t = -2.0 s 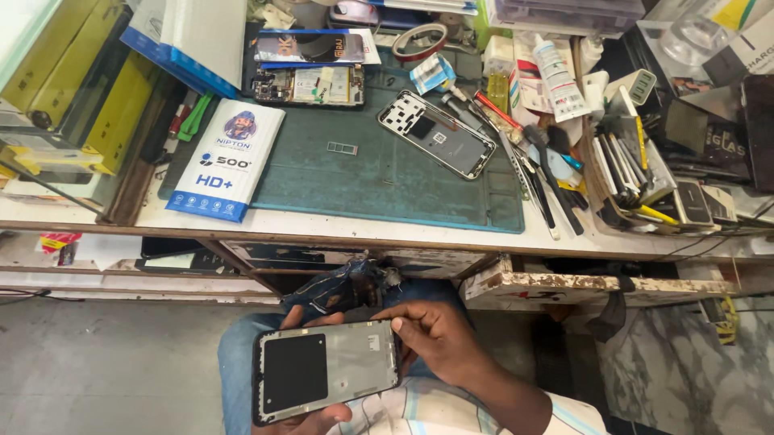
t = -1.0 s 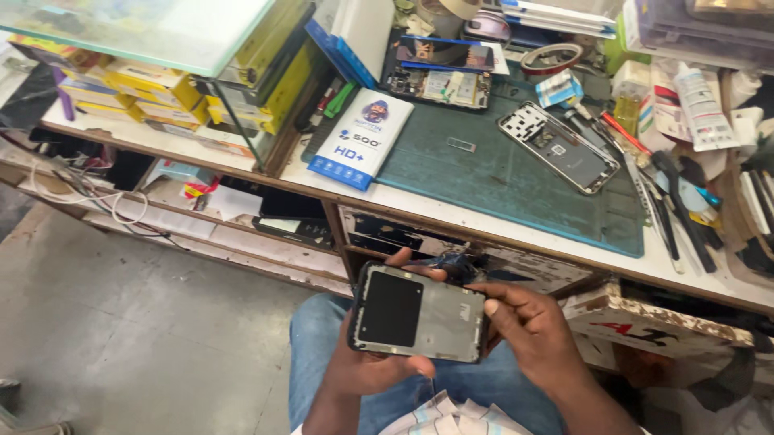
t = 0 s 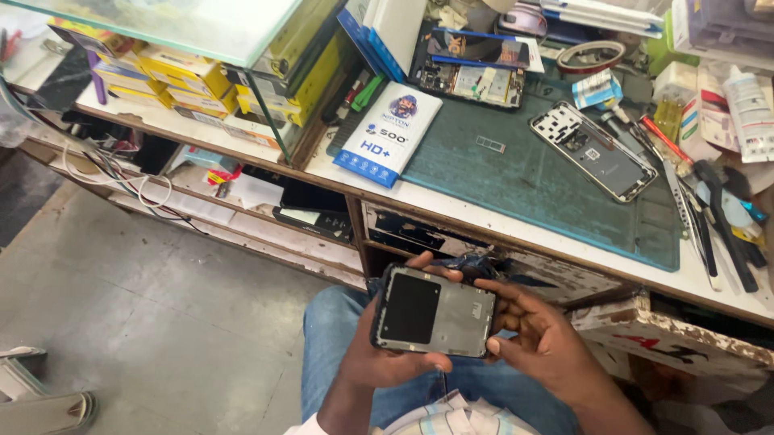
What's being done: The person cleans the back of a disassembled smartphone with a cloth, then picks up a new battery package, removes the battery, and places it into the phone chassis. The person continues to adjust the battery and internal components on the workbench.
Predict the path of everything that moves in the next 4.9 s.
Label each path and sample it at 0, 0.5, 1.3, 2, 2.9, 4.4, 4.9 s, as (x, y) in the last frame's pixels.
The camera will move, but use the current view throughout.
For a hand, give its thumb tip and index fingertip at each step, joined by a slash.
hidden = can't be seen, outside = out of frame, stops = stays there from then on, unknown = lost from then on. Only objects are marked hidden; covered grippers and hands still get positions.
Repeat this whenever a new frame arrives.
phone chassis with battery: (434, 313) (439, 319) (444, 324) (444, 323) (411, 302) (413, 298) (400, 305)
left hand: (447, 371)/(426, 255) (448, 381)/(431, 261) (434, 368)/(444, 263) (438, 370)/(445, 264) (399, 321)/(414, 248) (391, 333)/(408, 253) (375, 321)/(397, 246)
right hand: (493, 342)/(479, 286) (502, 309)/(485, 297) (493, 322)/(498, 338) (491, 313)/(496, 329) (480, 348)/(478, 323) (467, 382)/(444, 356) (475, 374)/(482, 367)

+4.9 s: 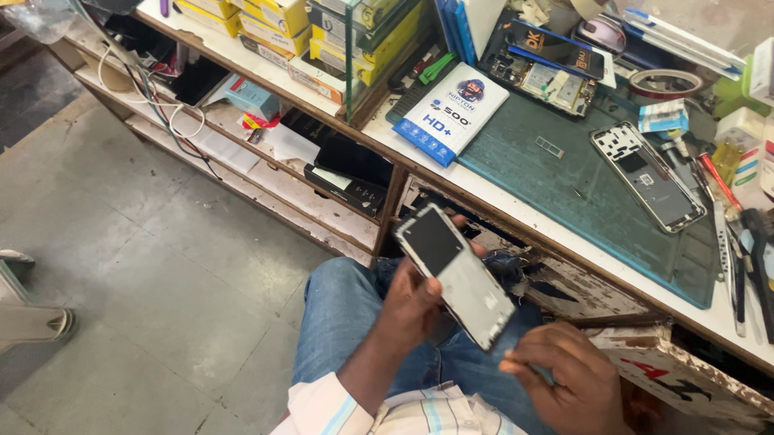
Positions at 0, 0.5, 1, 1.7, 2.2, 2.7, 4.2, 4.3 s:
phone chassis with battery: (456, 277) (406, 248) (398, 249) (409, 255) (420, 256) (445, 260) (584, 110) (581, 105)
white and blue Nipton HD+ package: (451, 114) (451, 114) (467, 108) (482, 129) (534, 112) (535, 190) (572, 170) (569, 164)
left hand: (439, 284)/(457, 221) (380, 229)/(420, 202) (373, 224)/(413, 206) (392, 229)/(426, 211) (428, 249)/(436, 212) (474, 270)/(455, 216) (641, 191)/(629, 91) (638, 186)/(620, 85)
right hand: (505, 361)/(515, 356) (440, 185)/(460, 125) (457, 149)/(446, 118) (470, 150)/(529, 92) (546, 116)/(556, 95) (607, 176)/(584, 166) (614, 236)/(593, 214) (614, 229)/(593, 205)

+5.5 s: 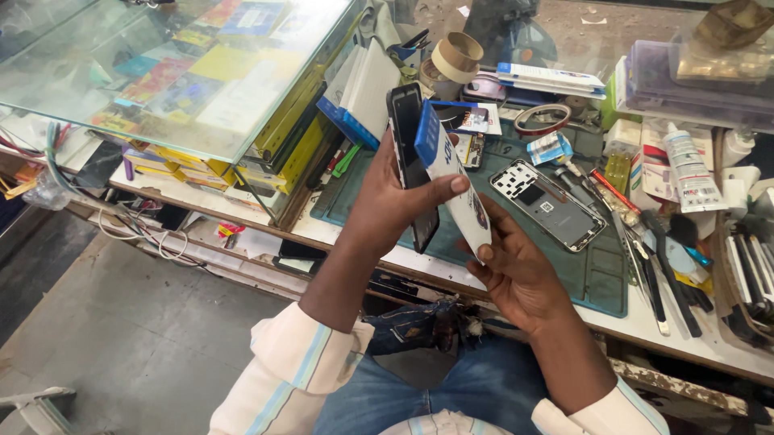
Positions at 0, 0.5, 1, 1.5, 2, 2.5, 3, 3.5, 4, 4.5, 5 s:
phone chassis with battery: (411, 163) (353, 149) (325, 190) (323, 225) (417, 299) (415, 315) (415, 327) (411, 354) (410, 359) (410, 369) (402, 378)
white and blue Nipton HD+ package: (453, 179) (407, 161) (388, 183) (405, 217) stops
replacement LCD screen with orange flex cable: hidden (494, 244) (557, 246) (570, 238) (526, 309) (509, 318) (496, 313) (483, 330) (467, 347) (457, 354) (444, 370)
small blue sticker: hidden hidden hidden hidden (510, 288) (485, 307) (477, 307) (463, 339) (450, 359) (446, 372) (443, 396)
left hand: (463, 185)/(438, 121) (400, 166)/(382, 106) (360, 174)/(341, 153) (355, 213)/(331, 189) (423, 281)/(448, 258) (435, 320)/(442, 275) (437, 327)/(437, 282) (421, 346)/(434, 309) (422, 358)/(436, 329) (422, 368)/(442, 354) (415, 392)/(439, 361)
right hand: (484, 249)/(478, 205) (511, 253)/(501, 217) (597, 282)/(608, 242) (606, 274)/(639, 239) (577, 339)/(594, 342) (565, 334)/(564, 340) (549, 333)/(571, 276) (522, 319)/(519, 281) (497, 325)/(490, 290) (480, 326)/(472, 306) (458, 334)/(450, 311)

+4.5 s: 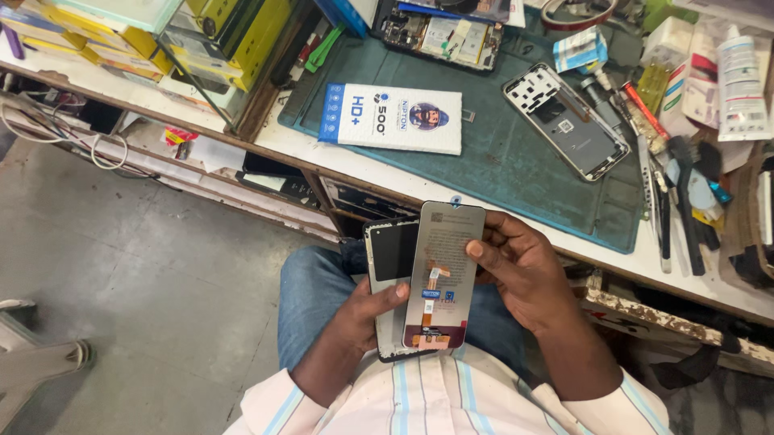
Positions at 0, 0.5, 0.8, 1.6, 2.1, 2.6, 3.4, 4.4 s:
phone chassis with battery: (393, 289) (384, 297) (376, 293) (367, 292) (371, 293) (373, 292) (372, 289) (365, 285)
replacement LCD screen with orange flex cable: (444, 275) (428, 292) (417, 283) (407, 270) (406, 276) (410, 277) (405, 270) (398, 263)
small blue sticker: (431, 294) (426, 317) (422, 308) (426, 302) (429, 306) (428, 305) (423, 298) hidden
left hand: (406, 289)/(428, 272) (397, 314)/(425, 279) (396, 309)/(413, 275) (406, 316)/(412, 246) (410, 320)/(411, 278) (408, 321)/(414, 265) (406, 309)/(413, 249) (399, 298)/(403, 241)
right hand: (472, 247)/(464, 224) (447, 256)/(440, 230) (447, 278)/(452, 235) (418, 340)/(437, 279) (437, 301)/(441, 288) (433, 305)/(447, 290) (433, 303)/(440, 291) (440, 323)/(410, 294)

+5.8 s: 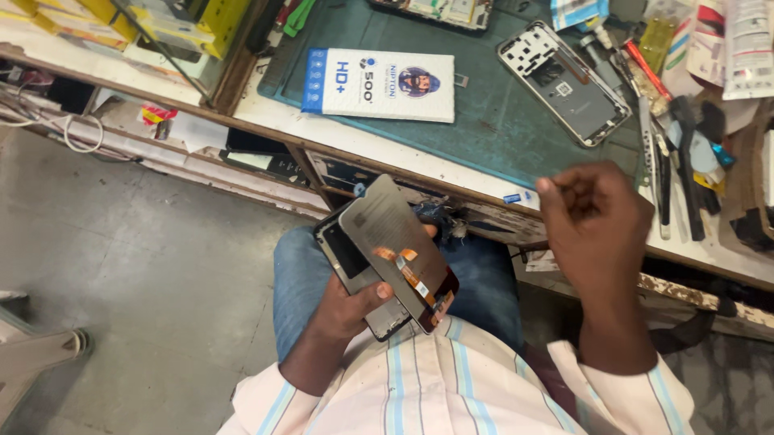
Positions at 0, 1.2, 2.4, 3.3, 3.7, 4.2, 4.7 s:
phone chassis with battery: (360, 272) (365, 264) (339, 262) (322, 261) (362, 150) (383, 217) (430, 315)
replacement LCD screen with orange flex cable: (398, 251) (461, 264) (489, 236) (526, 182) (644, 186) (650, 160) (591, 112)
left hand: (390, 289)/(397, 221) (383, 284)/(395, 213) (355, 268)/(347, 209) (285, 222)/(335, 221) (331, 127)/(320, 100) (368, 199)/(362, 166) (437, 280)/(429, 220)
right hand: (535, 184)/(552, 183) (508, 265)/(440, 251) (524, 253)/(469, 202) (537, 228)/(507, 150) (626, 242)/(638, 130) (637, 181)/(673, 87) (566, 137)/(563, 61)

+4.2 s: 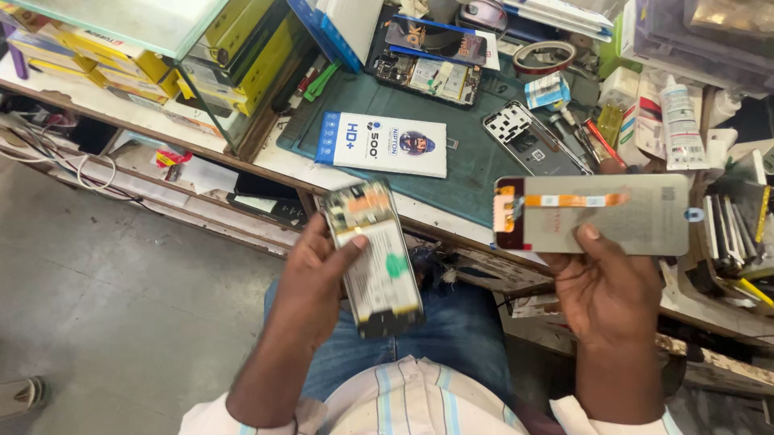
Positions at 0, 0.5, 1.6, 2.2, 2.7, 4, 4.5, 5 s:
phone chassis with battery: (375, 259) (416, 351) (385, 313) (367, 256) (328, 155) (314, 237) (336, 223) (389, 149)
white and blue Nipton HD+ package: (381, 144) (381, 144) (381, 144) (381, 144) (381, 144) (374, 151) (415, 88) (495, 122)
replacement LCD screen with orange flex cable: (591, 214) (542, 174) (424, 349) (417, 293) (388, 182) (382, 135) (427, 71) (518, 105)
left hand: (363, 241)/(357, 213) (423, 316)/(415, 263) (389, 297)/(405, 287) (372, 250)/(383, 237) (355, 148)/(362, 140) (281, 220)/(300, 199) (311, 209)/(323, 181) (397, 154)/(365, 112)
right hand: (583, 229)/(602, 161) (527, 191)/(521, 138) (437, 366)/(413, 349) (469, 291)/(449, 250) (391, 247)/(409, 139) (409, 177)/(387, 111) (448, 122)/(428, 51) (522, 162)/(521, 87)

